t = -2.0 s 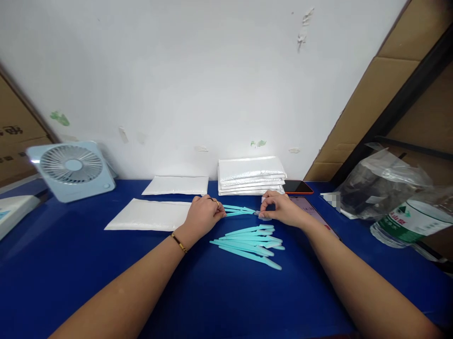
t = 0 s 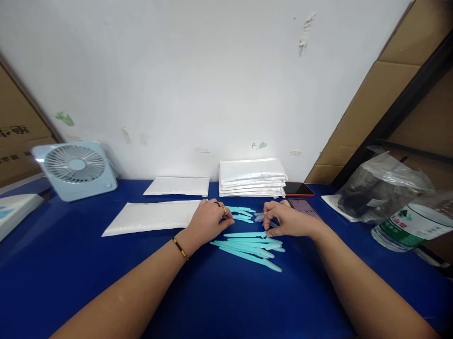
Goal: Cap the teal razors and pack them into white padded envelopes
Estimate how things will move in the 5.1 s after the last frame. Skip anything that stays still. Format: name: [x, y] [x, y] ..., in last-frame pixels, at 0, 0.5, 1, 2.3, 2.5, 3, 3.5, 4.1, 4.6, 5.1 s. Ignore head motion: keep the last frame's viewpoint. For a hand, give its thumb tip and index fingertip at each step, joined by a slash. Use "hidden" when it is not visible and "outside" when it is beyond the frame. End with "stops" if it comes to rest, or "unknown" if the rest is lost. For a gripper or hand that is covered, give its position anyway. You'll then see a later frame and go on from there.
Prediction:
teal razor: [250, 258] [250, 258] [250, 258] [250, 258] [250, 258] [250, 258] [250, 258] [250, 258] [250, 258] [246, 223]
teal razor: hidden hidden hidden [243, 249] [243, 249] [243, 249] [243, 249] [245, 244] [236, 222] hidden
left hand: [234, 220]/[230, 221] [226, 214]/[223, 216] [240, 232]/[235, 230] [230, 219]/[228, 217] [239, 240]/[234, 236] [225, 216]/[221, 215] [236, 232]/[230, 234] [236, 242]/[232, 241] [237, 232]/[231, 222] [235, 225]/[230, 228]
right hand: [267, 238]/[269, 233] [266, 217]/[269, 216] [264, 235]/[265, 235] [268, 221]/[271, 220] [273, 245]/[275, 238] [271, 217]/[274, 218] [261, 244]/[267, 242] [262, 235]/[266, 234] [263, 213]/[265, 213] [265, 229]/[256, 221]

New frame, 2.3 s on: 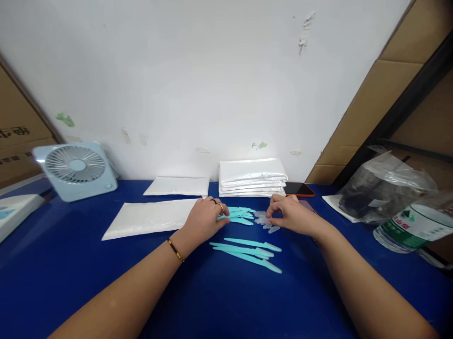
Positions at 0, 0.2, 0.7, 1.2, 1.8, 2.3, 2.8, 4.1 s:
teal razor: [249, 259] [249, 259] [249, 259] [249, 259] [249, 259] [249, 259] [245, 223] [238, 204]
teal razor: [242, 250] [242, 250] [242, 250] [242, 250] [245, 245] [235, 223] hidden hidden
left hand: [229, 220]/[227, 218] [239, 241]/[234, 237] [225, 216]/[220, 216] [235, 232]/[230, 234] [236, 243]/[231, 242] [237, 233]/[231, 223] [235, 226]/[230, 228] [225, 206]/[225, 211]
right hand: [268, 221]/[271, 220] [272, 246]/[275, 239] [271, 217]/[274, 218] [261, 244]/[267, 243] [262, 236]/[266, 235] [262, 213]/[265, 213] [264, 229]/[255, 221] [265, 203]/[259, 201]

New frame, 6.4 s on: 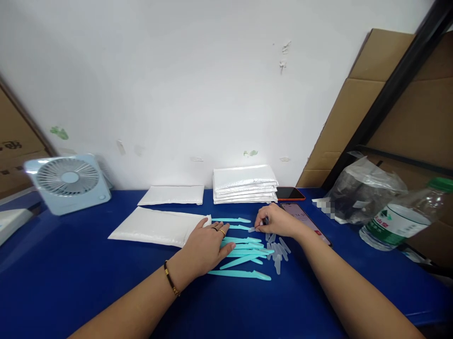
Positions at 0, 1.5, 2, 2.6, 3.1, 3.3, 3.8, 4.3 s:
left hand: [236, 243]/[232, 227] [230, 238]/[229, 236] [225, 233]/[220, 235] [225, 234]/[225, 235] [225, 228]/[223, 234] [225, 227]/[224, 233] [230, 239]/[227, 240] [224, 233]/[221, 238]
right hand: [259, 229]/[257, 230] [270, 235]/[267, 232] [262, 233]/[261, 232] [264, 233]/[261, 233] [258, 230]/[257, 231] [250, 231]/[249, 232] [272, 223]/[267, 221] [270, 227]/[270, 224]

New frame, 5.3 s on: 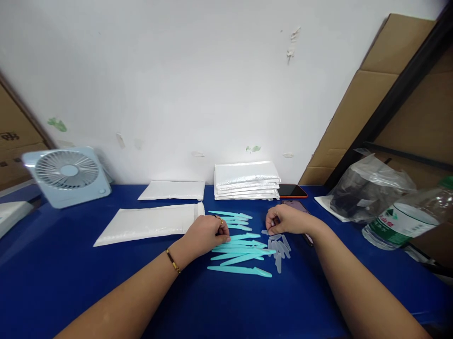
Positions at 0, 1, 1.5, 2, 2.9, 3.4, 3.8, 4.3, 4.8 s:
left hand: [230, 238]/[226, 240] [228, 238]/[224, 239] [224, 233]/[220, 235] [234, 242]/[230, 235] [222, 228]/[219, 230] [224, 226]/[225, 221] [222, 231]/[222, 234] [222, 231]/[220, 234] [231, 240]/[228, 236]
right hand: [272, 235]/[271, 232] [277, 238]/[275, 233] [260, 231]/[260, 230] [269, 238]/[264, 235] [261, 228]/[264, 227] [265, 224]/[264, 224] [271, 230]/[268, 226] [260, 232]/[259, 228] [277, 246]/[270, 241]

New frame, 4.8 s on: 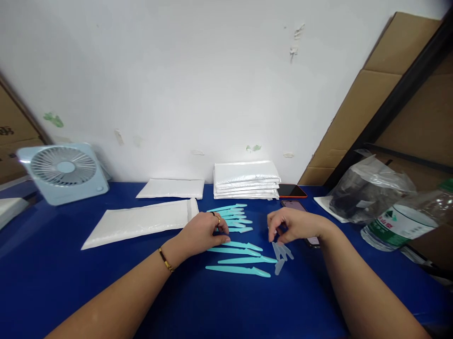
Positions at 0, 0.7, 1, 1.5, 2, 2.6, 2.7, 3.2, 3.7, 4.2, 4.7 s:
teal razor: [247, 260] [247, 260] [247, 260] [247, 260] [247, 260] [247, 260] [247, 260] [247, 260] [247, 260] [240, 244] [234, 232]
teal razor: [233, 250] [233, 250] [233, 250] [233, 250] [236, 247] [232, 241] [232, 241] [232, 241] [231, 230] hidden hidden
teal razor: [238, 245] [233, 237] [233, 236] [233, 234] hidden hidden hidden hidden hidden hidden hidden
left hand: [230, 239]/[227, 236] [225, 238]/[221, 239] [224, 239]/[220, 239] [224, 236]/[220, 237] [232, 248]/[228, 246] [227, 243]/[223, 242] [228, 242]/[223, 242] [228, 242]/[224, 242] [227, 231]/[226, 226] [231, 244]/[227, 247] [229, 239]/[230, 232]
right hand: [277, 246]/[270, 241] [255, 241]/[258, 239] [267, 241]/[270, 241] [252, 236]/[253, 235] [291, 273]/[278, 259] [269, 242]/[267, 235] [266, 241]/[265, 236] [264, 242]/[264, 241] [262, 229]/[260, 229] [273, 244]/[272, 243] [280, 238]/[272, 233]

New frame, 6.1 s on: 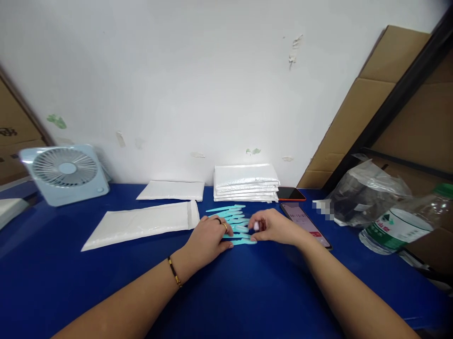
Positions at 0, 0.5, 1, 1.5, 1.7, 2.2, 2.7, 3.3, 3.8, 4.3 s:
white padded envelope: [142, 223] [142, 223] [142, 223] [142, 223] [142, 223] [142, 223] [142, 223] [199, 232] [207, 240] [207, 246]
bunch of teal razors: [234, 224] [237, 229] [244, 227] [247, 239] [251, 251] [245, 247] [251, 255] [255, 228] [249, 238] [263, 252]
left hand: [235, 246]/[232, 236] [233, 235]/[231, 222] [238, 236]/[236, 226] [253, 243]/[253, 243] [247, 237]/[248, 233] [236, 250]/[233, 245] [204, 253]/[213, 205] [205, 250]/[214, 220] [232, 259]/[234, 232] [237, 276]/[235, 225]
right hand: [252, 243]/[249, 231] [239, 240]/[232, 220] [246, 235]/[238, 221] [240, 216]/[236, 222] [258, 255]/[248, 236] [257, 248]/[251, 242] [246, 275]/[252, 268] [268, 229]/[263, 226] [254, 240]/[232, 221] [290, 216]/[272, 209]

